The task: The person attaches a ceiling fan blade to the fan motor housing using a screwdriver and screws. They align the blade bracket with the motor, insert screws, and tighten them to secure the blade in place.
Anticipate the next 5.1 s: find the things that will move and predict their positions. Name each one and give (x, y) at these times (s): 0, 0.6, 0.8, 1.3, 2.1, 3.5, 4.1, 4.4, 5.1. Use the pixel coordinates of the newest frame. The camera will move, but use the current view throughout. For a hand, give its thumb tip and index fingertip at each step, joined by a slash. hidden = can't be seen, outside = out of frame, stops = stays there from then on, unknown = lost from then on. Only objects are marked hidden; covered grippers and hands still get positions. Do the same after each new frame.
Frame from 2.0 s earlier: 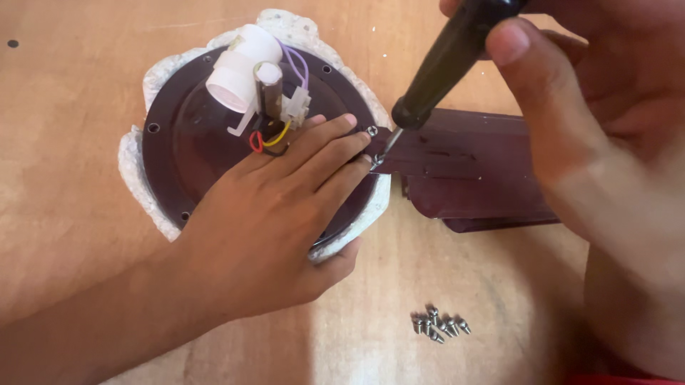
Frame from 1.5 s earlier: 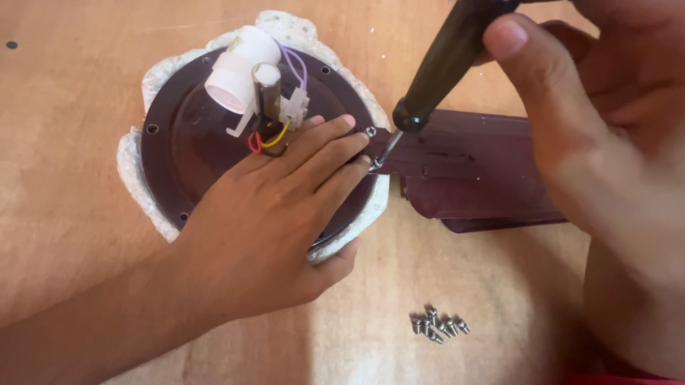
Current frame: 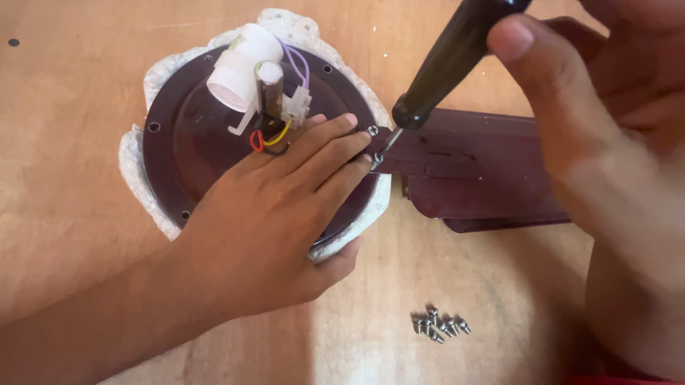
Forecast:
black-handled screwdriver: (441, 70) (439, 72) (450, 82) (439, 74) (445, 74) (445, 73) (445, 79) (446, 76) (457, 87)
right hand: (509, 47)/outside (482, 49)/outside (492, 58)/(510, 11) (465, 57)/(482, 2) (474, 40)/(476, 4) (505, 26)/outside (485, 34)/(488, 10) (502, 43)/(490, 17) (488, 37)/(490, 7)

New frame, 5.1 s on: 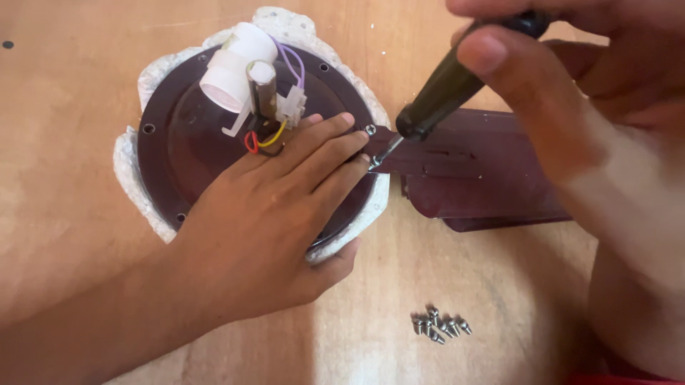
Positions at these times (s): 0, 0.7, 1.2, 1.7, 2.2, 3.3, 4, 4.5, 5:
black-handled screwdriver: (449, 86) (447, 73) (435, 74) (445, 81) (447, 77) (424, 190) (598, 245) (535, 169) (541, 188)
maroon fan blade: (495, 167) (495, 167) (495, 167) (495, 167) (495, 167) (495, 167) (495, 167) (523, 163) (526, 166)
small silver screw: (375, 163) (375, 160) (375, 161) (374, 162) (373, 162) (384, 183) (450, 234) stops
left hand: (345, 247)/(358, 158) (345, 242)/(357, 158) (345, 244)/(359, 158) (346, 246)/(356, 159) (342, 244)/(356, 158) (344, 242)/(360, 180) (349, 244)/(358, 156) stops
right hand: (480, 35)/(481, 4) (502, 30)/(504, 2) (490, 29)/(471, 17) (473, 47)/outside (491, 37)/(496, 9) (390, 198)/(396, 178) (511, 279)/(527, 198) (496, 230)/(470, 98) (506, 236)/(465, 102)

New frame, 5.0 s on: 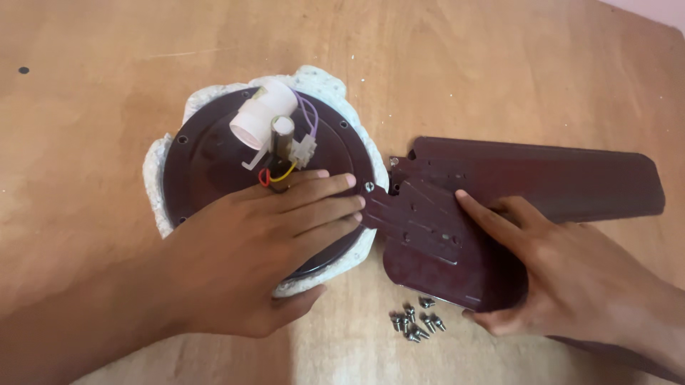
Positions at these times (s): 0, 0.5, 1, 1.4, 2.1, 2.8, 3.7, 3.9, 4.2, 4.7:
black-handled screwdriver: (516, 287) (496, 236) (465, 155) (419, 141) (415, 138) (415, 131) (396, 128) (391, 125) (391, 141) (421, 131)
maroon fan blade: (503, 262) (518, 245) (553, 260) stops
small silver screw: (369, 186) (369, 186) (369, 186) (365, 199) (359, 192) (360, 191) (360, 191) (358, 192) (359, 194) (368, 193)
left hand: (313, 284)/(353, 215) (329, 304)/(358, 204) (335, 281)/(356, 196) (326, 281)/(346, 200) (323, 278)/(342, 194) (324, 278)/(343, 193) (325, 277)/(341, 194) (325, 277)/(342, 195) (327, 281)/(346, 193) (333, 283)/(351, 194)
right hand: (474, 323)/(465, 188) (492, 312)/(459, 177) (475, 152)/(460, 78) (422, 127)/(423, 60) (425, 117)/(432, 54) (418, 111)/(449, 65) (400, 105)/(408, 55) (398, 104)/(391, 56) (397, 129)/(399, 77) (450, 105)/(467, 64)

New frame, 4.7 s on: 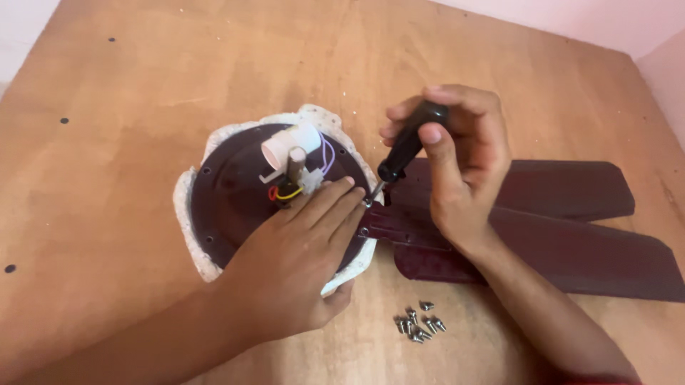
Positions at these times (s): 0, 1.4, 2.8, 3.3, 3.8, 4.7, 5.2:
black-handled screwdriver: (407, 148) (388, 143) (390, 143) (404, 135) (397, 138) (395, 144) (389, 143)
right hand: (427, 126)/(437, 95) (374, 150)/(401, 80) (383, 139)/(402, 94) (389, 128)/(418, 87) (394, 133)/(413, 88) (391, 140)/(409, 96) (398, 131)/(400, 85)

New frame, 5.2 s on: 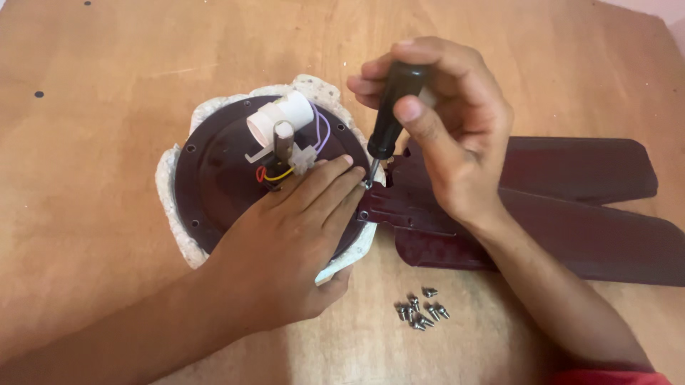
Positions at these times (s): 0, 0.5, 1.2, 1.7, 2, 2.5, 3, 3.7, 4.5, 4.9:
black-handled screwdriver: (392, 118) (396, 116) (404, 116) (413, 119) (416, 120) (404, 119) (404, 120) (410, 113) (408, 109) (416, 116)
right hand: (402, 102)/(407, 46) (400, 104)/(419, 46) (404, 102)/(421, 47) (422, 91)/(431, 66) (408, 95)/(426, 64) (409, 106)/(432, 50) (385, 107)/(417, 60) (400, 88)/(426, 54) (408, 82)/(434, 51) (414, 89)/(446, 62)

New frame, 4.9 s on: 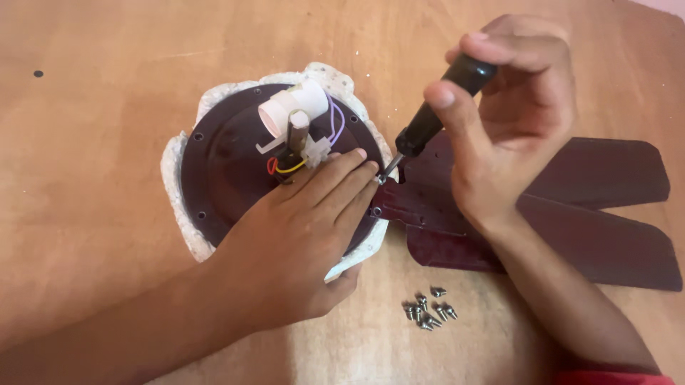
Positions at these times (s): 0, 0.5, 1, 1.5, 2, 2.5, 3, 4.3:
black-handled screwdriver: (437, 111) (430, 113) (429, 110) (426, 121) (435, 136) (432, 122) (433, 106) (436, 105)
right hand: (436, 83)/(472, 54) (446, 94)/(469, 53) (452, 78)/(468, 48) (457, 81)/(463, 68) (458, 125)/(472, 93) (435, 97)/(457, 65) (450, 80)/(470, 48) (448, 68)/(473, 45)

